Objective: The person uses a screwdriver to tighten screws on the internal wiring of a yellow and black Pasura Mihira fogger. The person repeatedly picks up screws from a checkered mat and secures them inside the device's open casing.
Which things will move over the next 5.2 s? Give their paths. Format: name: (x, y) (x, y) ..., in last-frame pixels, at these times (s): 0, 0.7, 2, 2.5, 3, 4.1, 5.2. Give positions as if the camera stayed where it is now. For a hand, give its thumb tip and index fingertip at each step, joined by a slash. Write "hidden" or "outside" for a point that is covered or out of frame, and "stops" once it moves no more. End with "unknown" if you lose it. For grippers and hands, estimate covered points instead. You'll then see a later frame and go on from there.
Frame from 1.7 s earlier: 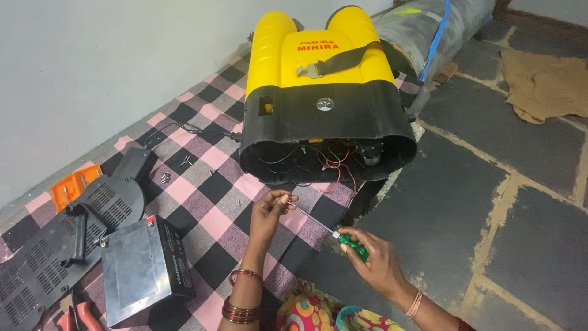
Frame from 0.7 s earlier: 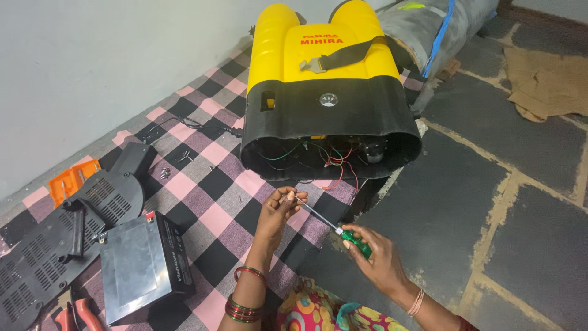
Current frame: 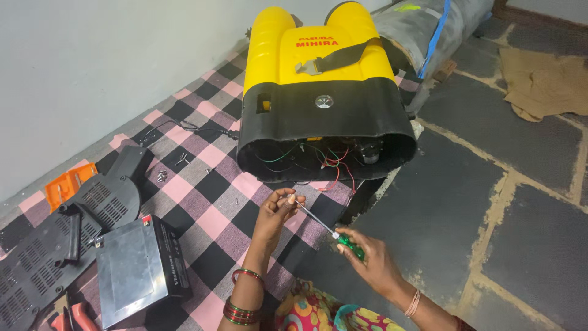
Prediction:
green-handled screwdriver: (334, 234) (360, 216) (371, 208) stops
small metal screw: (297, 203) (348, 168) (362, 159) stops
left hand: (292, 198)/(293, 192) (346, 168)/(340, 170) (362, 160)/(355, 163) (360, 162)/(355, 163) (359, 161)/(356, 162) (357, 161)/(353, 161) (362, 162)/(357, 157)
right hand: (339, 248)/(336, 227) (360, 234)/(363, 218) (370, 223)/(374, 209) (373, 221)/(374, 209) (372, 223)/(374, 210) (374, 219)/(376, 206) (377, 215)/(365, 210)

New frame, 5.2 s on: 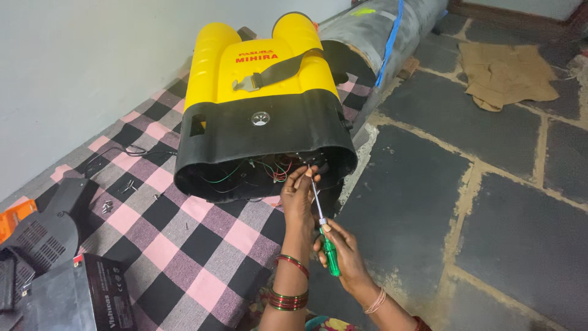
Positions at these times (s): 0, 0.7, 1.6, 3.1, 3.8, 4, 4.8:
left hand: (309, 173)/(306, 168) (310, 181)/(314, 176) (314, 190)/(326, 191) (319, 195)/(328, 197) (319, 198)/(323, 194) (320, 197)/(323, 193) (323, 196)/(328, 192)
right hand: (325, 227)/(316, 221) (329, 224)/(318, 220) (334, 223)/(318, 222) (336, 224)/(325, 223) (330, 227)/(323, 227) (323, 231)/(325, 225) (332, 225)/(327, 231)

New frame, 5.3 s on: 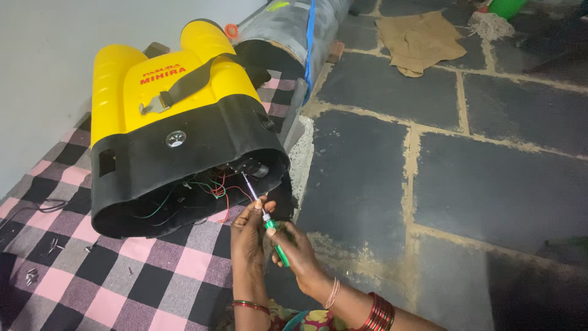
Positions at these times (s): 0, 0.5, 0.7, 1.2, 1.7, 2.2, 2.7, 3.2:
left hand: (258, 204)/(264, 199) (260, 203)/(264, 196) (258, 203)/(262, 197) (260, 203)/(264, 195) (261, 202)/(263, 194) (261, 200)/(262, 194) (261, 200)/(267, 196) (237, 181)/(214, 168)
right hand: (271, 232)/(269, 234) (280, 222)/(269, 231) (276, 226)/(273, 235) (279, 223)/(267, 230) (281, 225)/(274, 233) (269, 234)/(270, 234) (268, 236)/(269, 228) (271, 233)/(278, 222)

